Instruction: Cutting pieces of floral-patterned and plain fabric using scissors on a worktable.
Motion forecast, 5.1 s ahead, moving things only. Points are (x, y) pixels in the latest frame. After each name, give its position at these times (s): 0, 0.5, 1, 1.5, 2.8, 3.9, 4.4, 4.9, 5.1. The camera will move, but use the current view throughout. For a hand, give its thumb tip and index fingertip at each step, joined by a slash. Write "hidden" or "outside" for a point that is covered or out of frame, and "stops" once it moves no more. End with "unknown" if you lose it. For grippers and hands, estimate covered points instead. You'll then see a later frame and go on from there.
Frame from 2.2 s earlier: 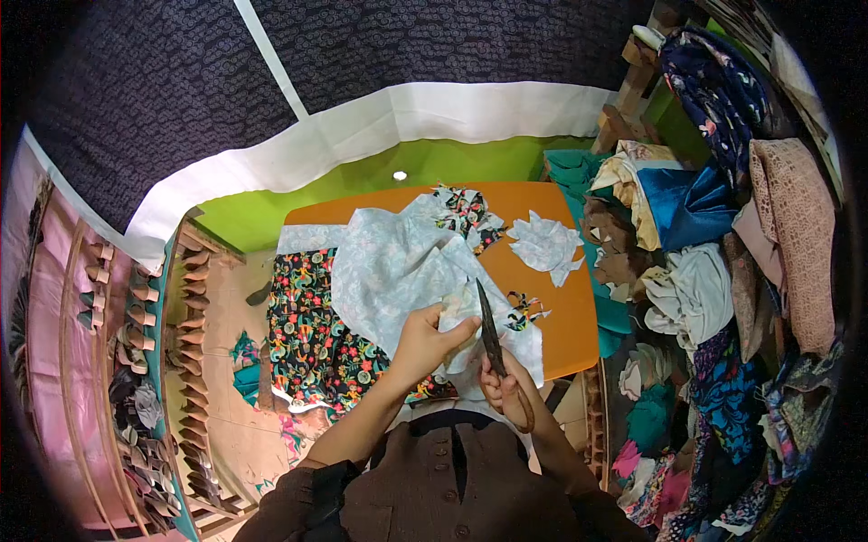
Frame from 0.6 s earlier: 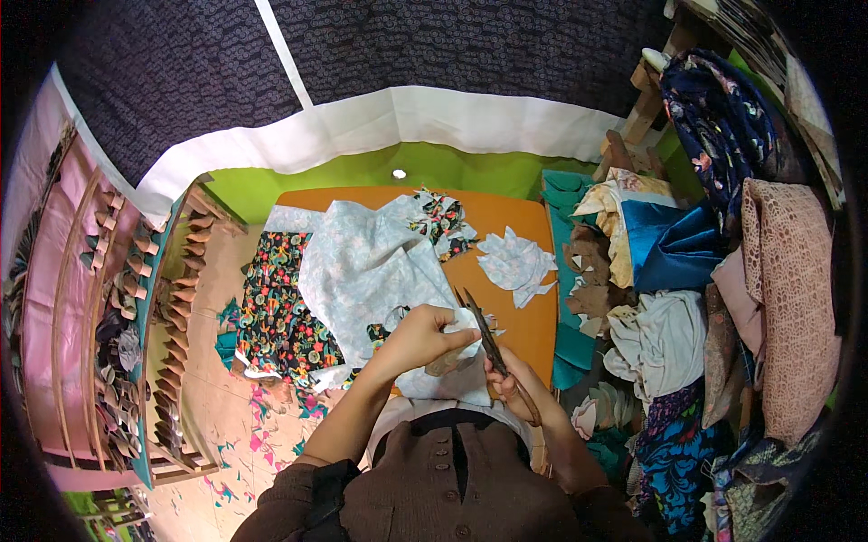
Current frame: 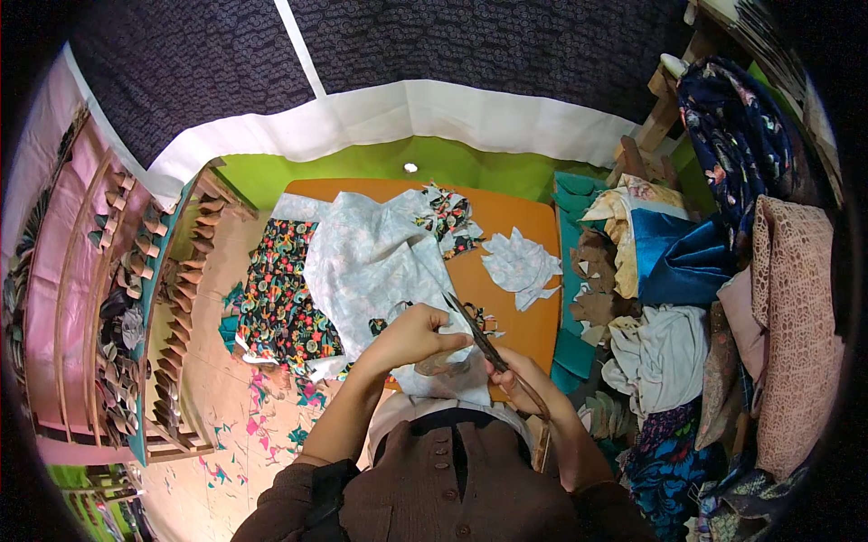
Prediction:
large metal scissors: (491, 352) (502, 332) (496, 338) (466, 289) (398, 316) (397, 326) stops
small pale fabric cutout: (452, 341) (446, 336) (455, 338) (445, 340) (376, 258) (382, 262) (385, 267) stops
left hand: (469, 340)/(437, 348) (458, 325)/(450, 332) (438, 318)/(451, 326) (434, 350)/(437, 352) (383, 284)/(370, 264) (389, 296)/(380, 274) (389, 300)/(376, 272) stops
right hand: (492, 370)/(489, 370) (514, 352)/(489, 354) (475, 339)/(480, 333) (447, 319)/(455, 301) (391, 339)/(392, 319) (397, 353)/(394, 334) (411, 346)/(393, 334) (403, 353)/(392, 343) (404, 355)/(395, 346)

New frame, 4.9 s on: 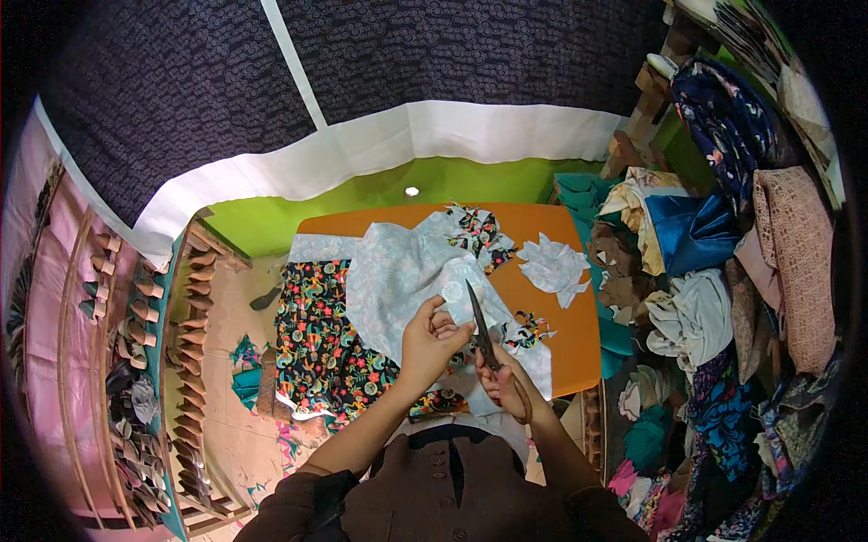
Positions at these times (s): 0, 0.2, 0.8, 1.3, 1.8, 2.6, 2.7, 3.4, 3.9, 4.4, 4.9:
small pale fabric cutout: (457, 291) (456, 294) (461, 297) (471, 303) (470, 306) (451, 304) (451, 303) (447, 301) (448, 303) (438, 297) (434, 297)
left hand: (471, 324)/(448, 299) (467, 326)/(440, 297) (472, 321)/(449, 295) (483, 330)/(456, 298) (486, 336)/(450, 296) (468, 324)/(430, 298) (468, 325)/(431, 299) (466, 323)/(429, 293) (469, 329)/(434, 300) (465, 328)/(432, 300) (465, 330)/(433, 315)

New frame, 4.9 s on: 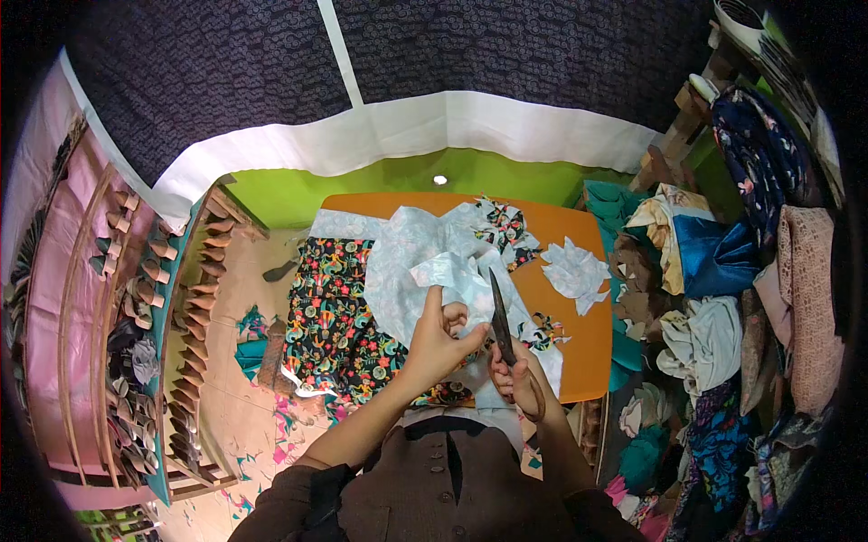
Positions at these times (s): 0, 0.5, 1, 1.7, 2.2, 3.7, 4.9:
large metal scissors: (505, 340) (495, 351) (506, 353) (553, 345) (583, 312) (595, 353) (603, 353)
small pale fabric cutout: (460, 287) (448, 292) (461, 297) (507, 304) (534, 318) (566, 313) (574, 318)
left hand: (486, 325)/(456, 306) (475, 310)/(451, 297) (490, 323)/(452, 269) (534, 335)/(489, 268) (561, 349)/(517, 285) (575, 322)/(557, 343) (583, 330)/(565, 351)
right hand: (524, 361)/(495, 359) (498, 377)/(489, 362) (524, 376)/(499, 365) (571, 354)/(539, 359) (559, 334)/(568, 317) (619, 368)/(580, 366) (628, 366)/(588, 364)

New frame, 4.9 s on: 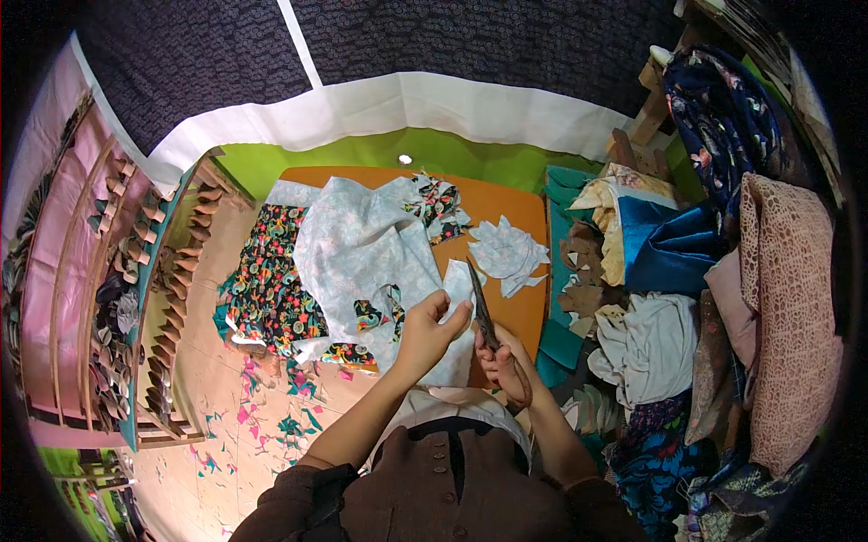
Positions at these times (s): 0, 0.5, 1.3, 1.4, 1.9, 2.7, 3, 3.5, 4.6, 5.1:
small pale fabric cutout: (458, 289) (456, 284) (453, 278) (455, 278) (463, 282) (471, 289) (475, 292) (469, 294) (471, 306) (468, 306)
left hand: (468, 303)/(445, 323) (468, 306)/(439, 323) (465, 287)/(456, 299) (468, 287)/(458, 302) (479, 296)/(459, 310) (475, 294)/(463, 308) (479, 297)/(459, 316) (475, 296)/(462, 309) (474, 300)/(462, 313) (472, 307)/(452, 319)
right hand: (508, 350)/(480, 344) (509, 348)/(483, 345) (495, 330)/(482, 334) (493, 335)/(483, 335) (512, 339)/(488, 335) (508, 326)/(487, 339) (515, 347)/(491, 342) (504, 332)/(491, 342) (495, 359)/(488, 346) (489, 359)/(488, 351)

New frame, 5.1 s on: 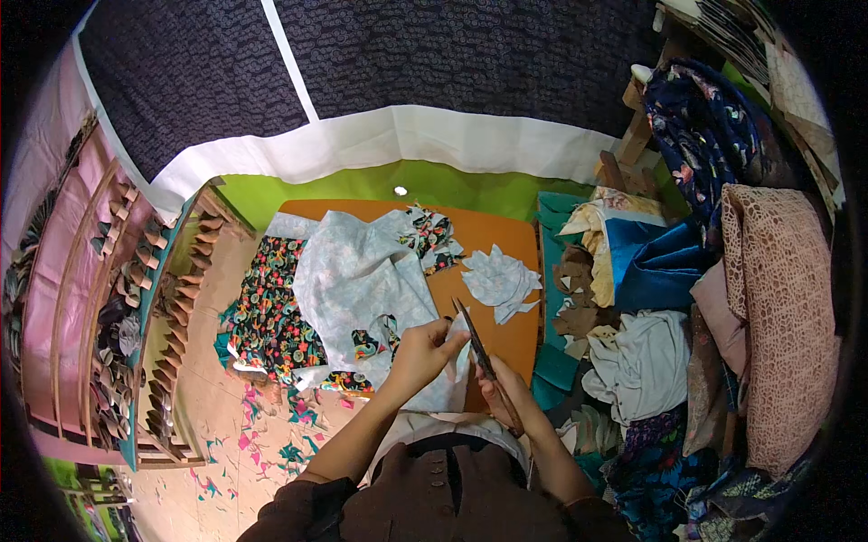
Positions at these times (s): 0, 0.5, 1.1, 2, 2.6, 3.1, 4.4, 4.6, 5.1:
large metal scissors: (484, 363) (480, 364) (460, 357) (415, 342) (399, 346) (406, 342) (428, 338) stops
small pale fabric cutout: (460, 333) (449, 342) (417, 337) (377, 323) (362, 325) (359, 329) (470, 331) (474, 332) (495, 280)
left hand: (464, 334)/(445, 346) (459, 339)/(437, 353) (430, 319)/(424, 316) (393, 308)/(392, 309) (381, 314)/(380, 321) (372, 308)/(373, 317) (442, 331)/(454, 349) (456, 333)/(470, 340) (463, 285)/(468, 285)
right hand: (481, 383)/(481, 375) (482, 374)/(473, 378) (453, 368)/(456, 367) (400, 355)/(409, 354) (386, 352)/(391, 357) (387, 347)/(398, 352) (476, 327)/(472, 324) (485, 326)/(478, 322) (515, 289)/(514, 284)

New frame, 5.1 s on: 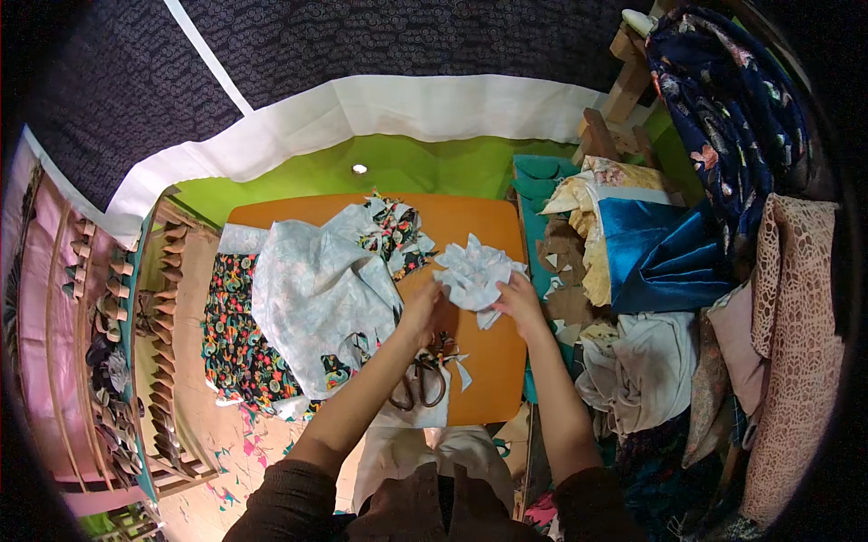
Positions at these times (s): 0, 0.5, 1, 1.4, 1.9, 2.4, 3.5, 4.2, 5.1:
pale angular fabric offcut: hidden hidden (384, 346) (379, 346) (387, 350) (368, 341) (415, 242) stops
left hand: (441, 285)/(447, 282) (428, 368)/(425, 353) (349, 379)/(344, 366) (320, 393)/(318, 382) (295, 353)/(294, 348) (347, 332)/(349, 330) (426, 359)/(422, 339) (346, 387)/(324, 371) (360, 415)/(353, 410)
right hand: (502, 283)/(500, 275) (447, 354)/(446, 346) (374, 371)/(377, 360) (374, 367)/(371, 331) (387, 360)/(393, 337) (379, 338)/(371, 334) (439, 319)/(438, 314) (411, 368)/(419, 342) (416, 372)/(430, 348)

